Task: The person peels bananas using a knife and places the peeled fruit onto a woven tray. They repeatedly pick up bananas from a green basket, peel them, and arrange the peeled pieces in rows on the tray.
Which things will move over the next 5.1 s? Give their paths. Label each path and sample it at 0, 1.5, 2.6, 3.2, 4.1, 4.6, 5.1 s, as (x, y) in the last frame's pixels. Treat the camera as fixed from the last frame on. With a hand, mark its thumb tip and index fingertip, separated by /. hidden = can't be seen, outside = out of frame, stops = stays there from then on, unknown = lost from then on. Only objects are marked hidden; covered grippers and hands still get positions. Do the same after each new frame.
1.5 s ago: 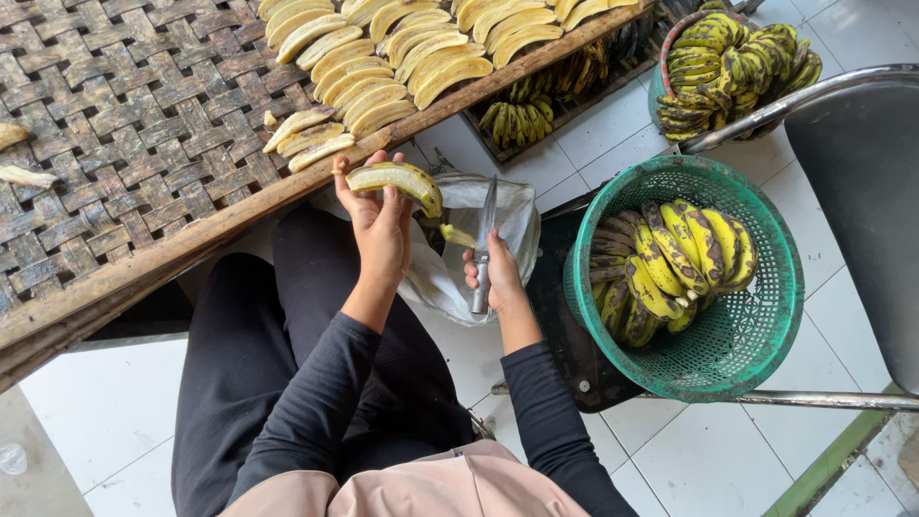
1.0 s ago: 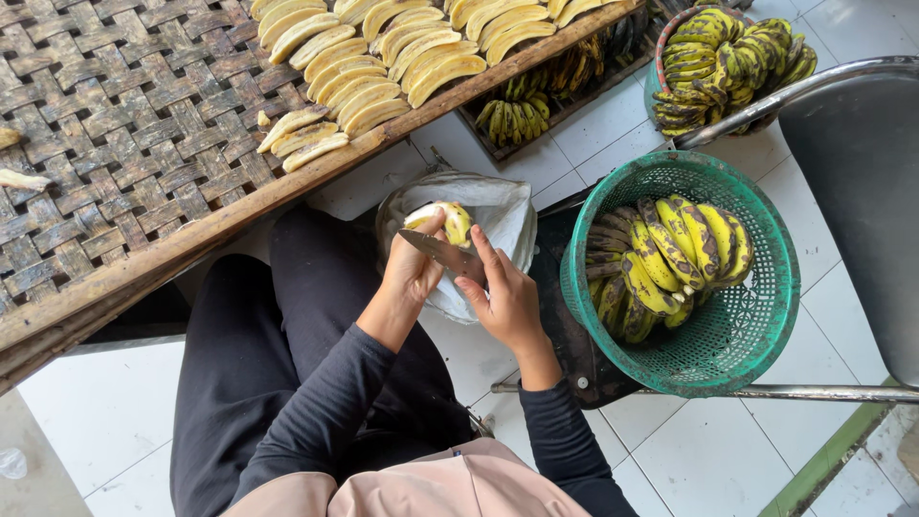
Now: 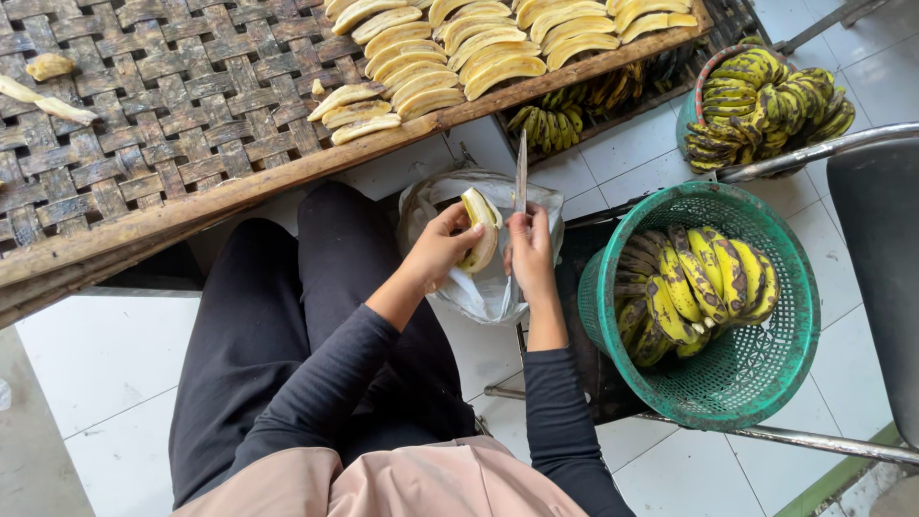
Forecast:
metal kitchen knife: (520, 201) (538, 208) (511, 243) (455, 268) (476, 248) (489, 230) (476, 211)
small banana: (481, 225) (477, 227) (455, 219) (445, 216) (457, 226) (475, 244) (482, 249)
left hand: (482, 227)/(484, 206) (469, 217)/(478, 207) (429, 173)/(455, 165) (412, 170)/(441, 155) (428, 176)/(467, 168) (451, 187)/(491, 187) (457, 201)/(498, 192)
right hand: (517, 216)/(515, 208) (513, 223)/(518, 205) (498, 261)/(514, 220) (471, 294)/(471, 247) (480, 284)/(479, 240) (489, 271)/(494, 226) (493, 262)/(497, 219)

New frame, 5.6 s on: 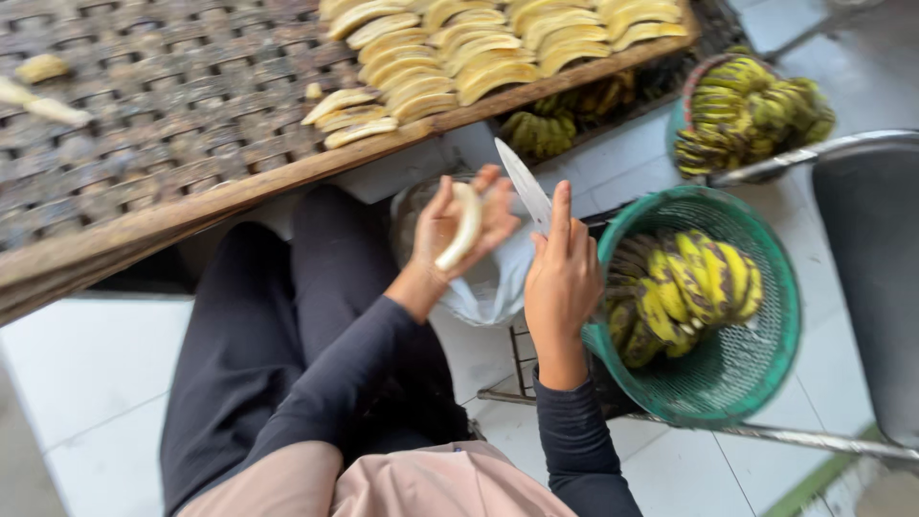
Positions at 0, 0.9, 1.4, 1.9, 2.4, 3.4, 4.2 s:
metal kitchen knife: (534, 198) (672, 272) (813, 366) (662, 287) (590, 271) (534, 245) (532, 250)
small banana: (467, 225) (302, 160) (208, 123) stops
small banana: hidden hidden (768, 350) (627, 288) (560, 268) (493, 233) (491, 240)
left hand: (445, 172)/(493, 169) (209, 95)/(177, 56) (434, 132)/(426, 96) (585, 312)/(611, 268) (550, 296)/(553, 251) (484, 248)/(520, 228) (485, 263)/(494, 226)
right hand: (534, 235)/(566, 182) (692, 298)/(706, 288) (748, 346)/(780, 343) (592, 295)/(605, 295) (585, 285)/(558, 278) (541, 261)/(528, 252) (549, 231)/(510, 254)

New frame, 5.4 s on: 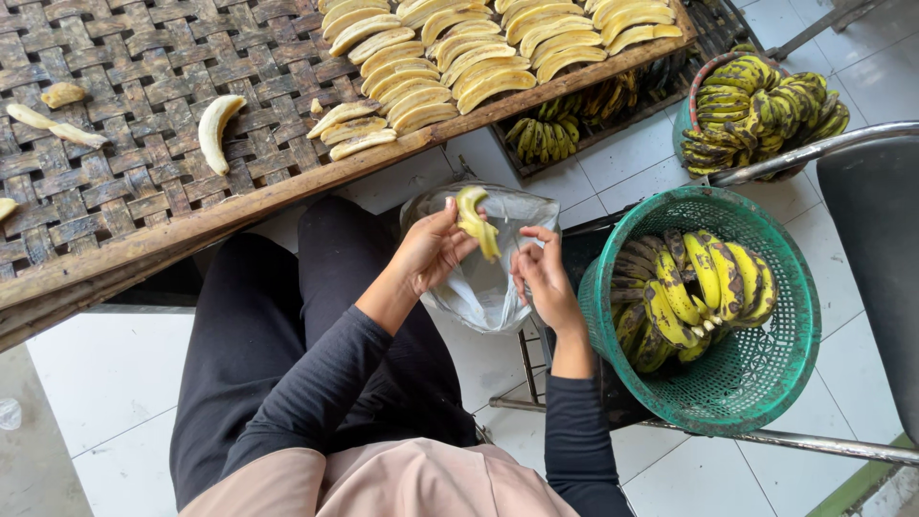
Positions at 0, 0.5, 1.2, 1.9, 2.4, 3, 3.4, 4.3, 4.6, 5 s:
metal kitchen knife: (528, 258) (485, 290) (551, 233) (523, 246) (543, 233) (524, 238) (528, 242) (550, 221) (559, 248) (493, 270)
small banana: (474, 220) (497, 248) (451, 224) (454, 227) (488, 245) (483, 242) (464, 244) (434, 195) (465, 217) (459, 226)
left hand: (449, 199)/(477, 205) (486, 225)/(513, 247) (433, 221)/(450, 207) (457, 227)/(459, 205) (479, 238)/(495, 238) (481, 244)/(481, 224) (443, 218)/(460, 213) (457, 225)/(443, 183) (459, 202)/(445, 166) (443, 176)/(466, 171)
right hand: (523, 258)/(523, 232) (500, 313)/(488, 268) (562, 230)/(549, 207) (513, 244)/(511, 234) (508, 241)/(506, 232) (493, 245)/(492, 244) (493, 247)/(491, 244) (520, 242)/(525, 241) (535, 247)/(527, 234) (499, 306)/(501, 256)

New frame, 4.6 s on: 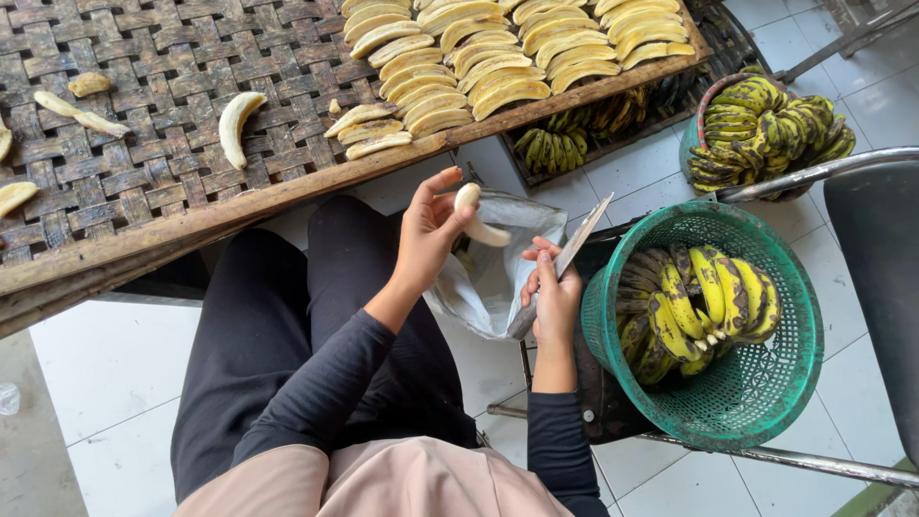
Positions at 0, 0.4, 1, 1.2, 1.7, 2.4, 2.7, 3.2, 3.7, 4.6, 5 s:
metal kitchen knife: (567, 256) (503, 273) (475, 288) (474, 288) (474, 288) (494, 253) (495, 247) (472, 222) (566, 238) (758, 267) (755, 258)
small banana: (477, 220) (470, 228) (467, 228) (466, 228) (459, 228) (480, 255) (484, 269) (478, 275) (468, 241) (271, 114) (271, 114)
small banana: hidden hidden hidden hidden hidden hidden hidden hidden hidden (763, 276) (738, 272)
left hand: (472, 205)/(460, 168) (457, 178)/(479, 175) (443, 177)/(471, 163) (436, 180)/(463, 166) (424, 186)/(451, 168) (456, 196)/(489, 188) (464, 210)/(499, 208) (455, 218)/(496, 212) (483, 238)/(501, 222) (526, 172)/(535, 138) (528, 205)/(538, 180)
right hand: (544, 253)/(536, 240) (508, 309)/(511, 260) (483, 319)/(486, 275) (482, 320)/(485, 273) (479, 319)/(482, 272) (493, 304)/(497, 258) (495, 295)/(499, 250) (490, 280)/(497, 233) (555, 258)/(593, 233) (730, 291)/(761, 292) (733, 295)/(760, 292)

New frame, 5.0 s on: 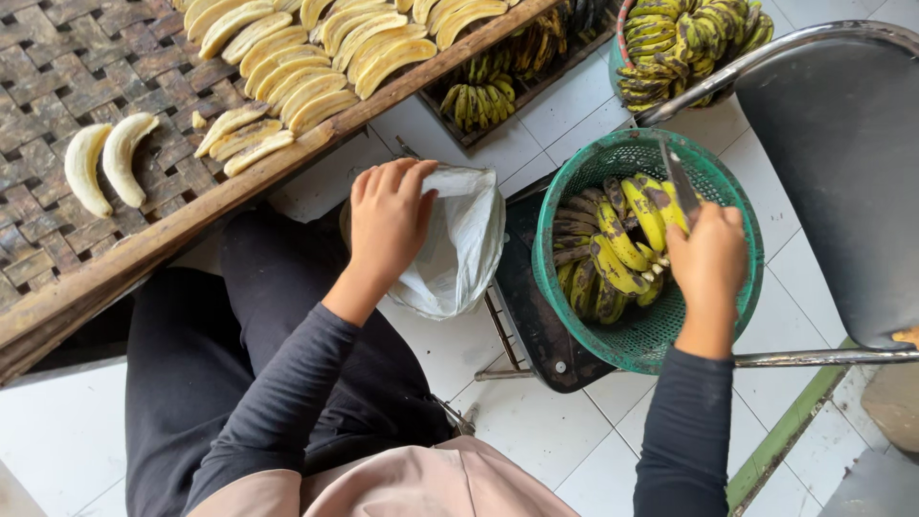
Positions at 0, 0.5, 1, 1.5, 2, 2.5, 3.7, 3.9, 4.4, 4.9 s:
metal kitchen knife: (682, 187) (781, 346) (474, 293) (476, 258) (457, 254) (459, 245) (393, 279) (438, 234) (435, 254) (398, 271)
small banana: (669, 205) (683, 321) (443, 261) (410, 235) (413, 233) (395, 216) (425, 238) (412, 246) (398, 232) (409, 238)
left hand: (431, 191)/(432, 163) (527, 310)/(534, 246) (449, 284)/(436, 234) (425, 256)/(443, 231) (426, 258)/(438, 232) (395, 230)/(400, 197) (399, 225)/(428, 237) (394, 230)/(425, 222) (373, 219)/(407, 224) (387, 227)/(416, 225)
right hand: (669, 229)/(694, 219) (695, 335)/(720, 327) (446, 266)/(449, 252) (481, 276)/(472, 231) (465, 280)/(464, 246) (472, 225)/(447, 242) (415, 302)/(399, 255) (444, 253)/(426, 212) (439, 266)/(429, 219) (417, 294)/(399, 252)

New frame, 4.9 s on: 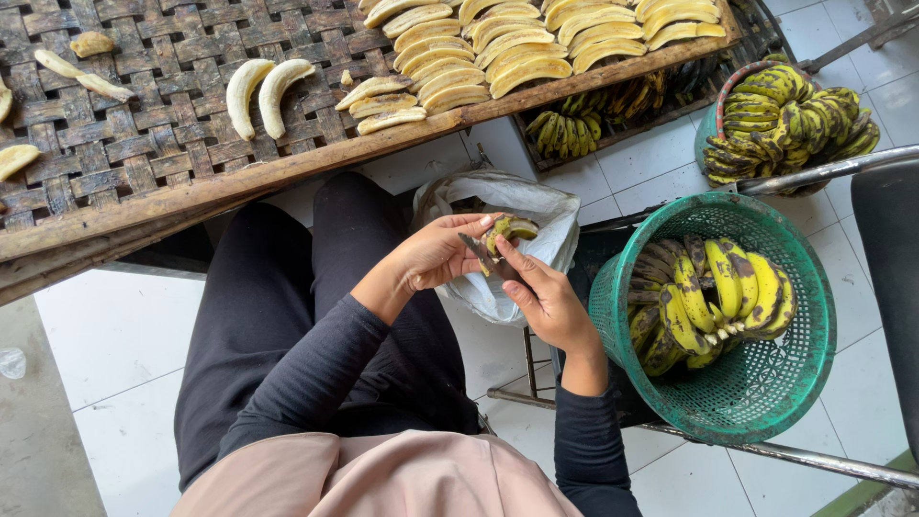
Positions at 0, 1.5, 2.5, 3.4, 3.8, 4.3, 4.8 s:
metal kitchen knife: (491, 260) (558, 239) (522, 249) (595, 211) (546, 234) (559, 233) (584, 237)
small banana: (503, 231) (500, 241) (467, 205) (490, 238) (507, 218) (518, 227) (503, 218)
left hand: (487, 215)/(511, 220) (512, 238)/(516, 225) (451, 192)/(440, 182) (492, 256)/(502, 226) (511, 243)/(503, 196) (521, 251)/(517, 202) (507, 226)/(502, 194)
right hand: (503, 286)/(498, 242) (528, 232)/(526, 230) (488, 255)/(509, 220) (583, 222)/(583, 224) (524, 231)/(518, 216) (535, 225)/(530, 209) (553, 225)/(552, 222)

